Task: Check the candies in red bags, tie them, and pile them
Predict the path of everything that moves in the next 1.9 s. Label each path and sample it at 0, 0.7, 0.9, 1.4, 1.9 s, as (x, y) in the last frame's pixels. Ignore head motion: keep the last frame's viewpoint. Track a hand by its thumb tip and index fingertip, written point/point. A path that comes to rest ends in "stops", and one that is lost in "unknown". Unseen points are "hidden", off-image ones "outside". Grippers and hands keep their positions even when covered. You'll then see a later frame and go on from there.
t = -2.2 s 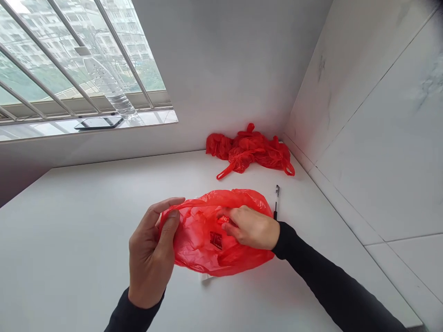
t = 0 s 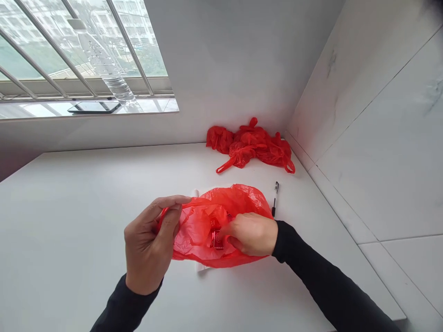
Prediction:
red plastic bag of candies: (215, 228) (219, 230) (220, 226) (220, 223) (222, 219)
left hand: (179, 208)/(189, 208) (178, 210)/(190, 209) (181, 211)/(194, 208) (182, 210)/(193, 208) (192, 204)/(186, 188)
right hand: (234, 240)/(223, 249) (248, 217)/(246, 225) (249, 211)/(246, 216) (259, 214)/(266, 219) (266, 225)/(266, 222)

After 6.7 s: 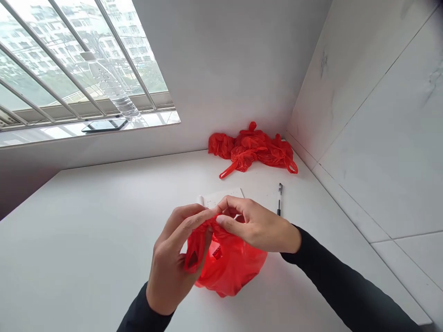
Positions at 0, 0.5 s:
red plastic bag of candies: (226, 258) (228, 233)
left hand: (205, 232)/(218, 216) (194, 231)/(207, 206)
right hand: (217, 222)/(215, 224) (242, 191)/(241, 195)

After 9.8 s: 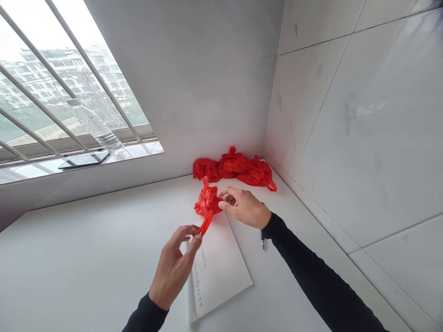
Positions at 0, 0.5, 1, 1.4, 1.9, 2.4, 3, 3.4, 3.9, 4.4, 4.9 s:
red plastic bag of candies: (208, 203) (194, 226) (208, 235) (210, 244) (214, 257) (219, 256) (215, 254) (204, 236) (210, 249) (209, 249) (207, 251)
left hand: (200, 234)/(201, 236) (192, 249)/(198, 252) (198, 254)/(198, 248) (198, 254)/(201, 255) (188, 255)/(196, 243) (197, 258)/(204, 248) (192, 252)/(196, 234) (162, 234)/(166, 240) (176, 242)/(169, 241) (169, 242)/(174, 245) (186, 245)/(183, 246)
right hand: (219, 205)/(216, 199) (208, 227)/(207, 224) (212, 247)/(217, 248) (207, 253)/(215, 256) (213, 248)/(215, 247) (217, 250)/(214, 238) (227, 236)/(229, 234) (234, 218)/(233, 218) (223, 216)/(218, 199) (223, 247)/(220, 240) (218, 259)/(210, 252)

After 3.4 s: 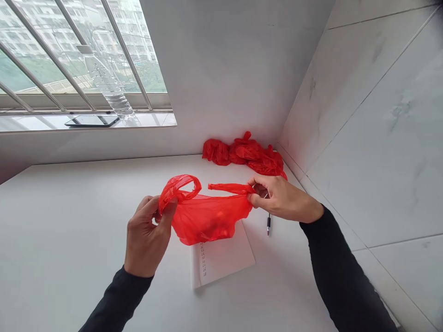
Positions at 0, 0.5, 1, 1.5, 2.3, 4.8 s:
red plastic bag of candies: (209, 215) (219, 225) (215, 226) (213, 227) (209, 235) (208, 238)
left hand: (177, 203)/(179, 209) (193, 212)/(183, 211) (186, 211)/(189, 215) (202, 216)/(198, 218) (201, 212)/(192, 231) (199, 209)/(201, 219)
right hand: (250, 199)/(249, 199) (255, 190)/(252, 172) (235, 225)/(231, 219) (228, 236)/(219, 228) (212, 229)/(211, 219) (217, 233)/(213, 236)

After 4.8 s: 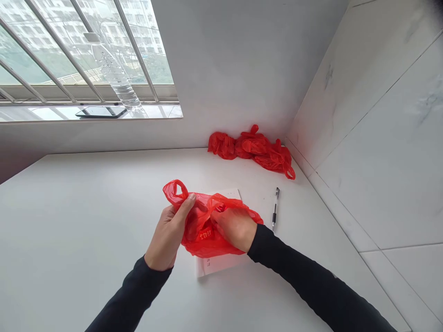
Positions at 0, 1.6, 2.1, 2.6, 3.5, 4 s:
red plastic bag of candies: (211, 227) (219, 229) (216, 224) (210, 222) (212, 212) (225, 235)
left hand: (202, 198)/(205, 208) (204, 203)/(193, 233) (192, 194)/(192, 219) (192, 195)/(192, 219) (157, 182)/(171, 189) (209, 208)/(208, 231)
right hand: (220, 223)/(216, 225) (244, 217)/(237, 217) (236, 222)/(228, 231) unknown

